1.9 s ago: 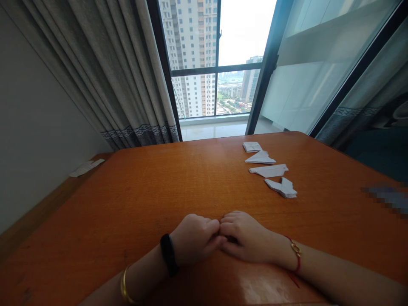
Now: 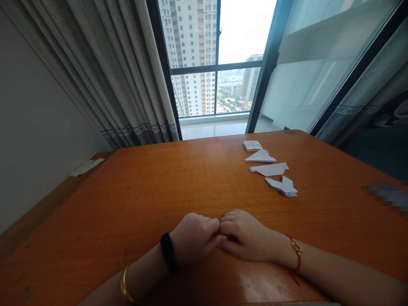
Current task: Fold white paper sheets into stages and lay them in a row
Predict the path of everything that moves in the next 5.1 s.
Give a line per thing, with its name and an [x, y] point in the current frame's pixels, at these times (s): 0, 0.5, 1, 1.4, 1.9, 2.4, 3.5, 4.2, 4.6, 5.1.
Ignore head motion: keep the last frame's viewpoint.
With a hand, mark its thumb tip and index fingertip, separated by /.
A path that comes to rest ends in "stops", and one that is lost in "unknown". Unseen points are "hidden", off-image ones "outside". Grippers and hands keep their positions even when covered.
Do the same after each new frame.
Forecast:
square folded white papers: [252, 145] [252, 145] [249, 146] [208, 200] [196, 258] [191, 216] [203, 188] [202, 194] [196, 176] [197, 185]
triangular folded white papers: [261, 156] [261, 156] [261, 156] [243, 180] [226, 189] [208, 199] hidden hidden hidden hidden
long tapered folded white papers: [270, 169] [270, 169] [270, 169] [270, 169] [237, 173] [221, 187] [217, 193] [208, 226] [207, 232] [207, 232]
winged folded white papers: [282, 186] [282, 186] [282, 186] [282, 186] [282, 186] [282, 186] [234, 215] [246, 244] stops
left hand: [224, 239]/[214, 238] [224, 238]/[214, 237] [225, 240]/[214, 237] [214, 213]/[210, 209] [214, 262]/[219, 199] [199, 223]/[195, 190] [209, 206]/[195, 173] [211, 199]/[209, 173] [198, 183]/[179, 161] [200, 193]/[194, 181]
right hand: [221, 242]/[225, 244] [221, 243]/[226, 246] [240, 146]/[246, 142] [217, 185]/[213, 184] [233, 189]/[230, 174] [226, 201]/[218, 188] [231, 191]/[226, 175] [219, 189]/[221, 183] [226, 190]/[226, 185] [221, 219]/[224, 206]

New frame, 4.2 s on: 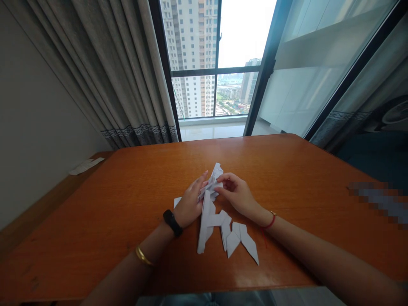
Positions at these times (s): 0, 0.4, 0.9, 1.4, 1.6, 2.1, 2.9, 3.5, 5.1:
square folded white papers: [200, 190] [195, 175] [195, 183] hidden hidden hidden hidden hidden hidden
winged folded white papers: [240, 238] [240, 238] [240, 238] [240, 238] [240, 238] [232, 222] [228, 225] hidden hidden
pile of folded white papers: hidden hidden hidden [207, 189] [207, 187] [198, 189] [199, 190] [198, 187] [150, 162]
left hand: [209, 197]/[207, 172] [197, 182]/[179, 161] [198, 191]/[193, 180] [205, 207]/[204, 186] [201, 195]/[199, 175] [186, 184]/[175, 167] [212, 224]/[200, 214] [205, 202]/[191, 172] [166, 153]/[161, 147]
right hand: [216, 188]/[219, 182] [222, 188]/[223, 183] [218, 216]/[220, 203] [226, 188]/[226, 176] [238, 232]/[230, 212] [228, 203]/[229, 194] [228, 227]/[230, 213] [218, 195]/[215, 183] [217, 201]/[217, 184]

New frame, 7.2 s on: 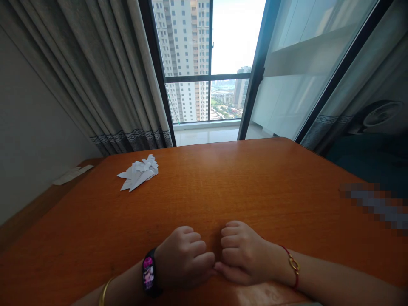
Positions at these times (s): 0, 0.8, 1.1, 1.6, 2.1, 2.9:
left hand: [217, 266]/[204, 264] [220, 272]/[208, 271] [215, 270]/[207, 272] [214, 271]/[206, 274] [212, 270]/[206, 273] [209, 265]/[204, 268]

